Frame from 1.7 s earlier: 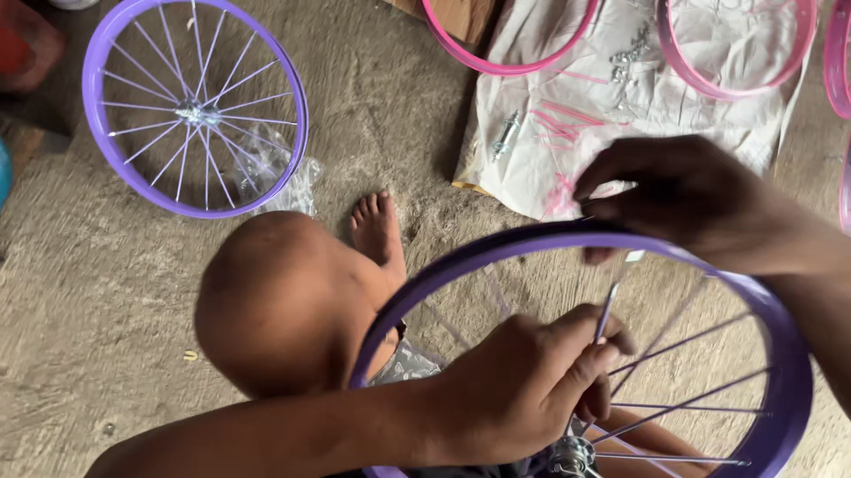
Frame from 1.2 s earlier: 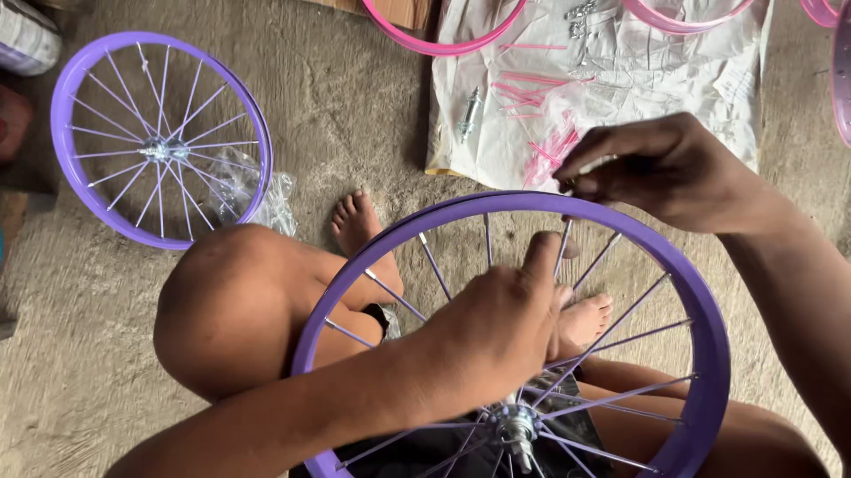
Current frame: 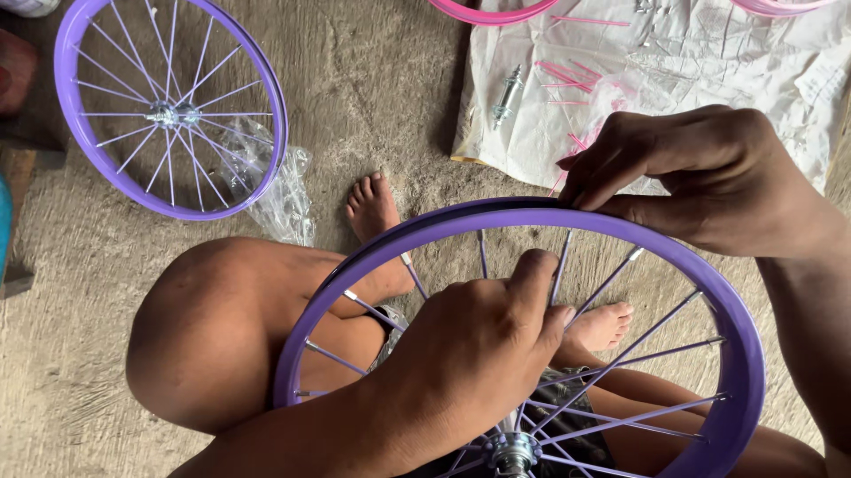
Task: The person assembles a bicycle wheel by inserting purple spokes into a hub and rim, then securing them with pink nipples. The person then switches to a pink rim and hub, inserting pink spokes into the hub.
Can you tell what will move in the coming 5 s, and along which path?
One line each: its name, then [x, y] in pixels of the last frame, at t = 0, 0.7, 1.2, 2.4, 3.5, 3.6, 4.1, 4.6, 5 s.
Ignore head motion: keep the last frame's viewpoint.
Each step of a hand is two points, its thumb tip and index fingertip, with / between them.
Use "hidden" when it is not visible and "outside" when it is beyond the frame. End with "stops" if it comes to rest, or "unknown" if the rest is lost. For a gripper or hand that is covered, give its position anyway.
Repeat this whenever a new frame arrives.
purple spoked bicycle wheel: [519, 405] [514, 402] [513, 404] [523, 415] [532, 422] [531, 421] stops
left hand: [571, 323]/[539, 283] [575, 316]/[536, 283] [574, 313]/[536, 274] [549, 228]/[562, 239] [554, 232]/[574, 248] [556, 231]/[575, 245] [558, 226]/[574, 248] stops
right hand: [610, 222]/[586, 205] [609, 213]/[591, 202] [611, 216]/[591, 205] [577, 212]/[566, 208] [584, 217]/[552, 212] [580, 217]/[552, 211] [578, 214]/[549, 211] [582, 212]/[553, 212] [587, 215]/[560, 214]

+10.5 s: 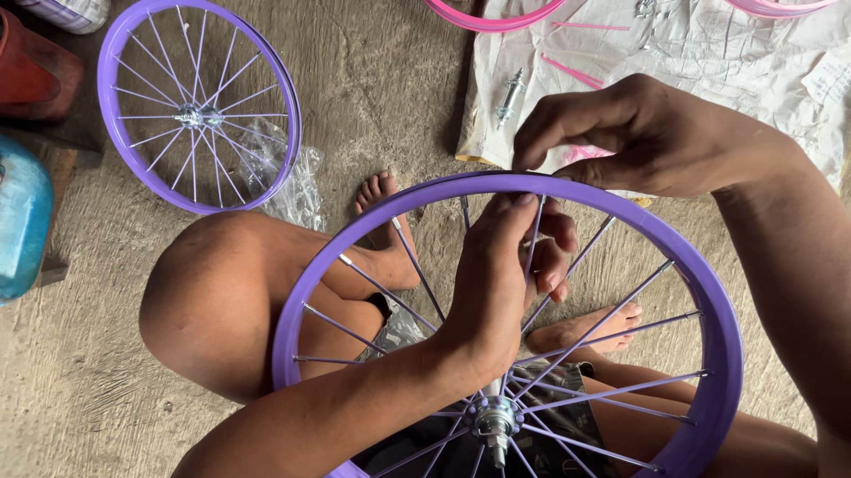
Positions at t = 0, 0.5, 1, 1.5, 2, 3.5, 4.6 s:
right hand: [568, 207]/[533, 186] [566, 203]/[532, 182] [567, 205]/[528, 186] [573, 197]/[524, 167] [566, 202]/[524, 178] stops

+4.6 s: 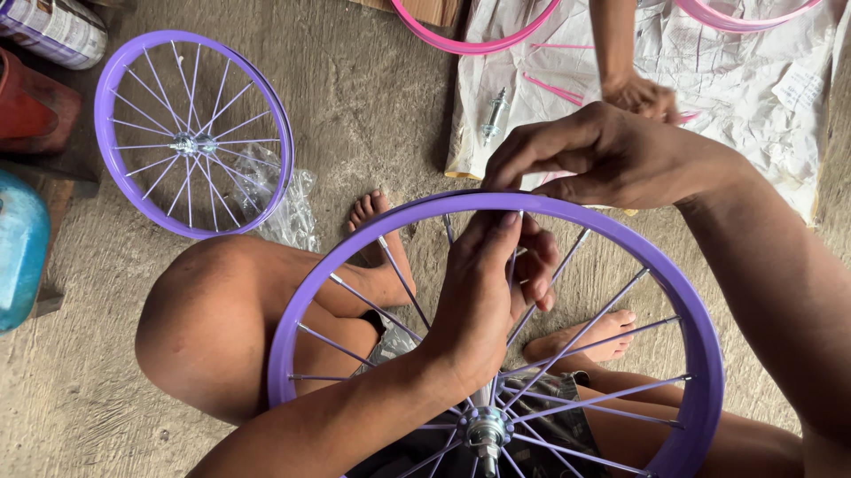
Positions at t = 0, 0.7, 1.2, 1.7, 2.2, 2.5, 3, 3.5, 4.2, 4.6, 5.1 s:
purple spoked bicycle wheel: [493, 396] [493, 395] [490, 398] [493, 403] [591, 341] [645, 192] [237, 105] [224, 184] [235, 194] stops
bright pink wheel rim: [476, 16] [476, 16] [476, 16] [476, 16] [476, 16] [476, 16] [476, 16] [476, 16] [476, 16] [476, 16] outside
left hand: [511, 209]/[536, 228] [509, 211]/[534, 235] [503, 214]/[531, 237] [511, 226]/[532, 245] [400, 342]/[303, 218] [393, 199]/[308, 81] [137, 146]/[142, 142] [147, 202]/[154, 205] [240, 144]/[208, 117] [433, 59]/[432, 18] [437, 73]/[430, 61]
right hand: [542, 214]/[505, 199] [536, 217]/[508, 204] [543, 210]/[519, 207] [570, 273]/[523, 223] [710, 284]/[678, 250] [710, 193]/[696, 160] [358, 95]/[357, 68] [282, 166]/[290, 142] [572, 177]/[566, 158] [581, 190]/[589, 177] [573, 193]/[576, 192]

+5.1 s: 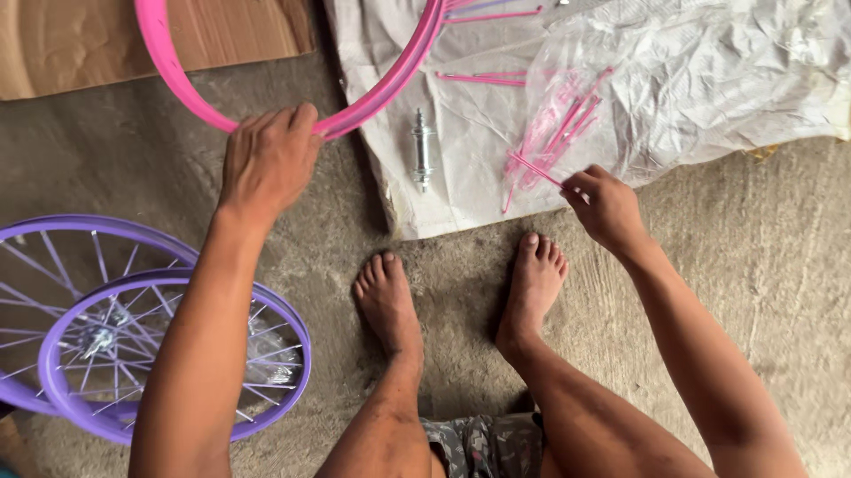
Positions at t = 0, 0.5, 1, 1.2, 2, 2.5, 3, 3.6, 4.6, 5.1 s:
bright pink wheel rim: [293, 27] [343, 194] [501, 290] [498, 297] [280, 227] [223, 131] [222, 162] stops
silver metal wheel hub: [422, 150] [422, 150] [422, 150] [422, 150] [422, 150] [422, 150] [422, 150] [437, 170] [474, 266] [489, 267]
pink spoke: [537, 170] [543, 183] [768, 227] [721, 350] [697, 195] [632, 172] [552, 184] [573, 222] [535, 286] [501, 298]
left hand: [330, 128]/[311, 118] [245, 299]/[262, 296] [499, 336]/[485, 322] [526, 356]/[497, 326] [102, 305]/[137, 289] [100, 219]/[158, 225] [217, 193]/[170, 188] [453, 193]/[433, 145] [488, 281]/[483, 232] [498, 289]/[498, 246]
right hand: [556, 187]/[559, 182] [559, 202]/[562, 198] [733, 230]/[733, 226] [671, 335]/[678, 318] [677, 207]/[667, 202] [610, 191]/[598, 196] [553, 208]/[540, 199] [557, 240]/[554, 232] [522, 291]/[517, 283] [497, 309]/[485, 286]

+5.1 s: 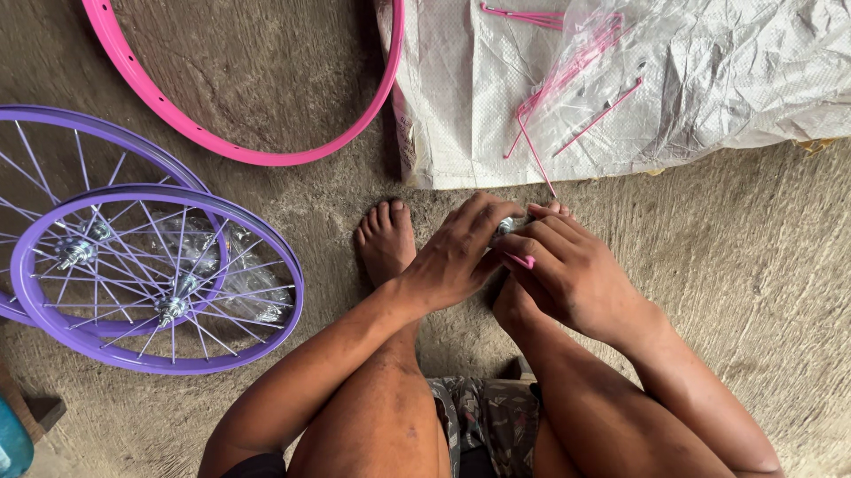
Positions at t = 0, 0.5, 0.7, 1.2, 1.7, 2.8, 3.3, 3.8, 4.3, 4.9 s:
silver metal wheel hub: [507, 227] [487, 224] [475, 216] [464, 207] [479, 220] [484, 225] [476, 222] [472, 219] [455, 217] [439, 218]
pink spoke: [519, 259] [484, 240] [473, 234] [465, 224] hidden hidden hidden [474, 238] [433, 286] [418, 263]
pink spoke: [536, 157] [536, 157] [531, 149] [585, 206] [556, 234] [515, 226] [502, 230] [484, 234] [463, 235] [463, 246]
left hand: [511, 252]/[520, 206] [509, 249]/[499, 199] [496, 240]/[481, 187] [489, 228]/[468, 177] [499, 247]/[484, 192] [500, 247]/[488, 195] [496, 249]/[483, 194] [499, 249]/[479, 187] [449, 202]/[477, 190] [413, 177]/[460, 185]
right hand: [511, 270]/[504, 244] [546, 173]/[551, 159] [530, 170]/[548, 160] [543, 227]/[542, 219] [523, 246]/[521, 230] [508, 246]/[515, 234] [495, 247]/[504, 232] [526, 211]/[527, 194] [520, 159]/[522, 138] [520, 154]/[522, 136]

